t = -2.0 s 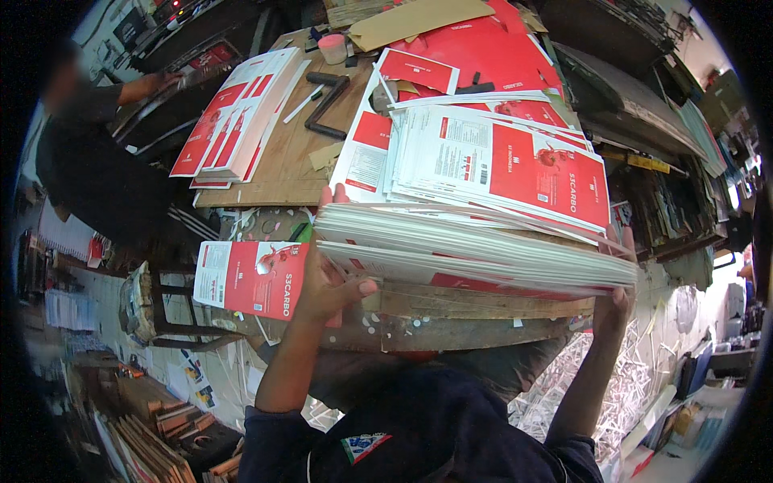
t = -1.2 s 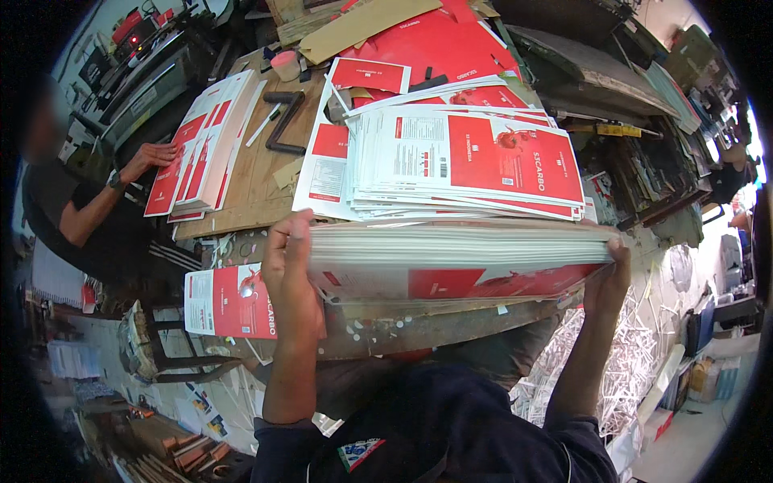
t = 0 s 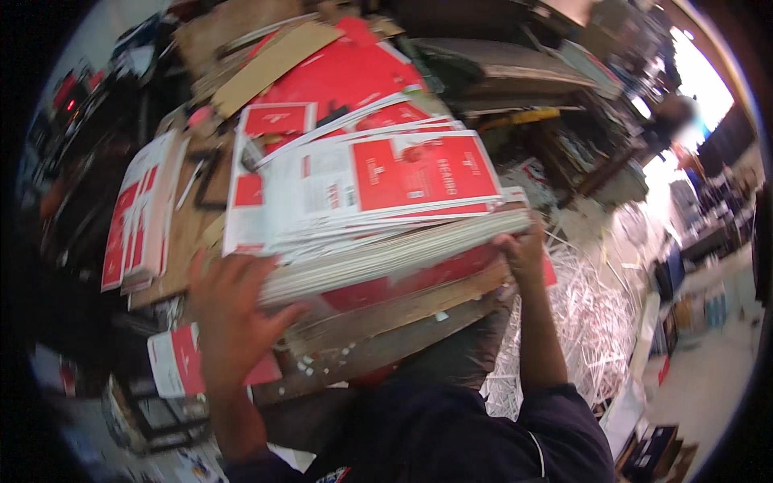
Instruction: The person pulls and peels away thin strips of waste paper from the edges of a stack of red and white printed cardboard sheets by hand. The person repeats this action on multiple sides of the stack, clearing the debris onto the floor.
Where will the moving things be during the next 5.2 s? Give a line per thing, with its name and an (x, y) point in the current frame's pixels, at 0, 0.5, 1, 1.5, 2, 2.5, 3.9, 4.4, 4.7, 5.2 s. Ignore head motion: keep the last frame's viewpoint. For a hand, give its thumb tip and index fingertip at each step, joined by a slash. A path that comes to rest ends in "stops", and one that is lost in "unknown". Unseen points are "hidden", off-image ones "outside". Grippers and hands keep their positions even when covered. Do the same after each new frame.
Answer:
stack of red and white printed sheets: (396, 262) (371, 260) (366, 263) (371, 265) (401, 263) (390, 248) (362, 255) (352, 257) (353, 255) (348, 251)
bunch of white waste paper strips: hidden hidden hidden hidden hidden hidden hidden (410, 277) (406, 272) (377, 351)
left hand: (300, 313)/(272, 262) (367, 284)/(350, 226) (367, 282)/(350, 215) (350, 285)/(345, 209) (344, 281)/(332, 211) (353, 275)/(334, 206) (361, 269)/(349, 226) (352, 259)/(350, 252) (351, 270)/(347, 261) (326, 384)/(317, 382)
right hand: (484, 240)/(500, 209) (424, 270)/(422, 236) (431, 259)/(423, 241) (433, 268)/(414, 249) (393, 273)/(398, 253) (392, 265)/(387, 251) (382, 249)/(403, 237) (403, 257)/(416, 240) (393, 249)/(375, 207) (384, 238)/(376, 202)

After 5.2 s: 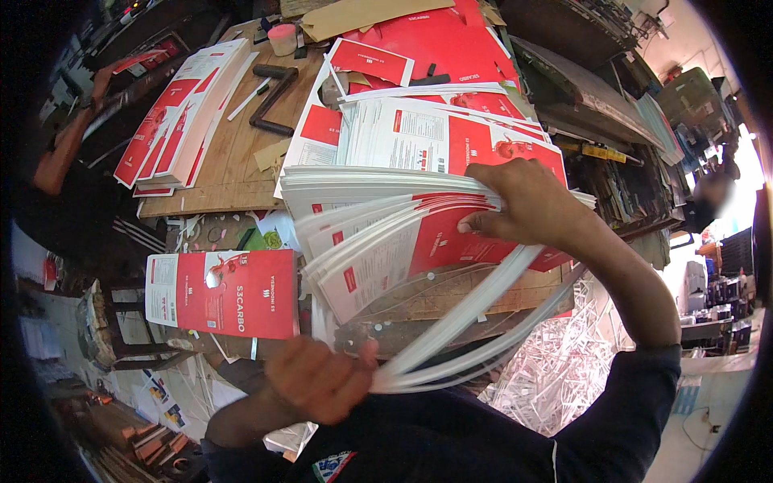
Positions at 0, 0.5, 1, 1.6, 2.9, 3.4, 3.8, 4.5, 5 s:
stack of red and white printed sheets: (429, 227) (445, 229) (468, 234) (453, 125) (472, 257) (446, 243) (432, 239) stops
bunch of white waste paper strips: (441, 344) (448, 324) (482, 336) (477, 316) hidden hidden hidden hidden hidden
left hand: (369, 366)/(362, 363) (441, 280)/(428, 215) (447, 261)/(422, 213) (369, 175)/(345, 127) (451, 287)/(451, 219) (343, 266)/(276, 177) (354, 262)/(312, 196) (353, 220)/(309, 187) (373, 259)/(300, 194)
right hand: (473, 227)/(474, 187) (473, 241)/(475, 195) (575, 260)/(617, 205) (560, 308)/(564, 289) (556, 287)/(598, 239) (561, 276)/(577, 239) (569, 264)/(593, 230) (477, 255)/(473, 237) (472, 258)/(476, 242)

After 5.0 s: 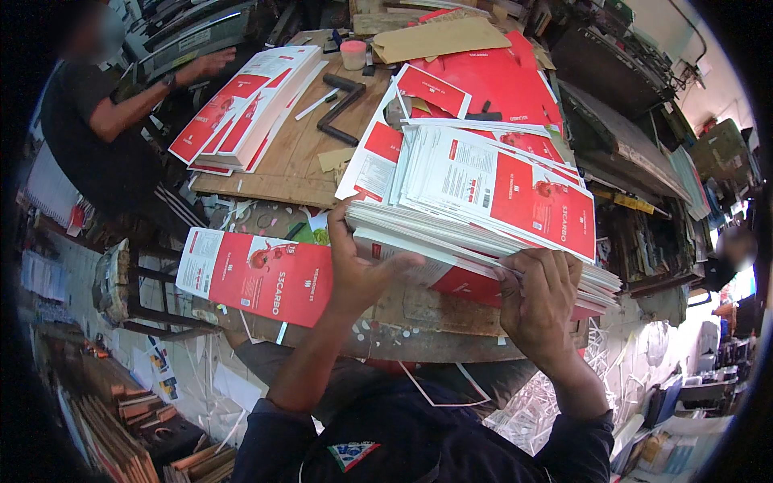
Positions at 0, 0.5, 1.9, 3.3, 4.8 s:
stack of red and white printed sheets: (473, 257) (469, 255) (460, 255) (512, 176) (464, 254)
bunch of white waste paper strips: hidden hidden (439, 314) (452, 362) hidden
left hand: (422, 264)/(363, 197) (427, 255)/(367, 201) (392, 346)/(371, 316) (424, 196)/(419, 138) (374, 254)/(324, 175)
right hand: (505, 277)/(511, 263) (497, 288)/(500, 279) (468, 275)/(483, 240) (544, 356)/(538, 346) (564, 295)/(583, 263)

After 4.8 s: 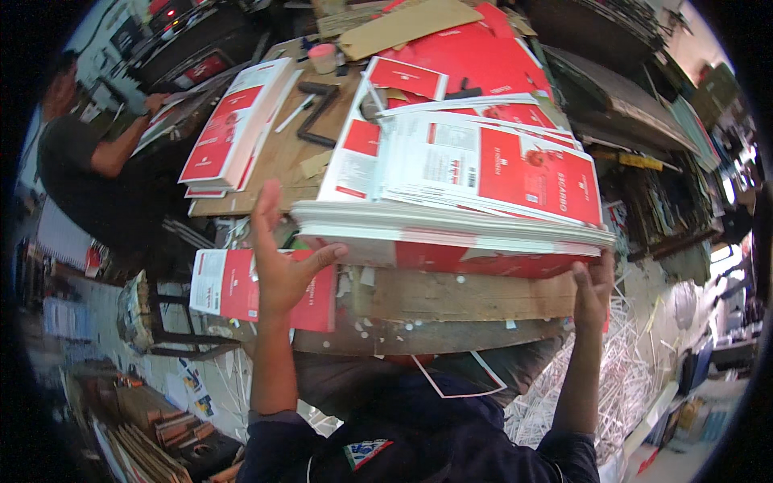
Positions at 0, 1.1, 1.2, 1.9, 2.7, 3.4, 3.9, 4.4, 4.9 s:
stack of red and white printed sheets: (449, 239) (426, 235) (427, 236) (437, 252) (458, 285) (465, 291) (542, 310) (301, 89) (156, 196)
bunch of white waste paper strips: hidden hidden hidden (400, 217) (414, 205) (457, 215) (467, 195) (500, 274) (524, 293)
left hand: (356, 251)/(295, 184) (381, 249)/(338, 201) (381, 250)/(339, 202) (380, 257)/(341, 202) (447, 310)/(449, 280) (433, 301)/(440, 277) (467, 324)/(446, 259) (167, 91)/(221, 46) (99, 209)/(112, 168)
right hand: (569, 269)/(588, 232) (463, 237)/(486, 224) (461, 238)/(485, 225) (456, 209)/(476, 230) (465, 220)/(479, 201) (549, 230)/(554, 206) (565, 225)/(570, 212) (558, 252)/(560, 239) (604, 295)/(609, 283)

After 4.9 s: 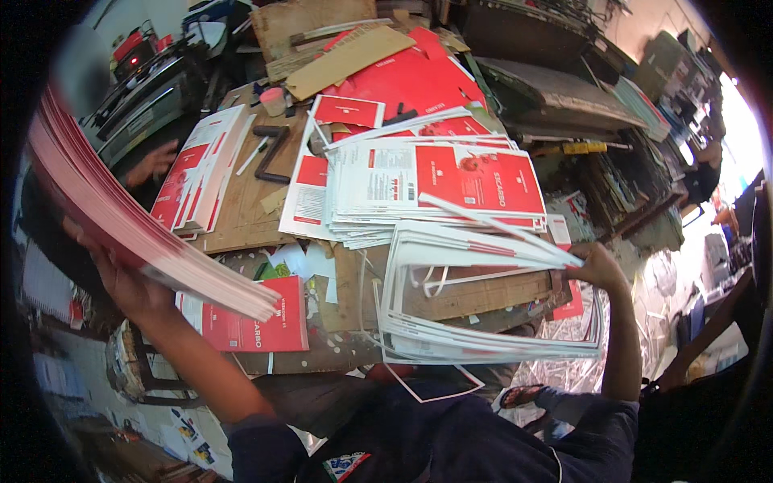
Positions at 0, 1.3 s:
stack of red and white printed sheets: (139, 235) (406, 219)
bunch of white waste paper strips: (483, 290) (564, 401)
left hand: (90, 247)/(100, 210) (320, 255)/(293, 226)
right hand: (563, 276)/(567, 265) (647, 318)/(661, 309)

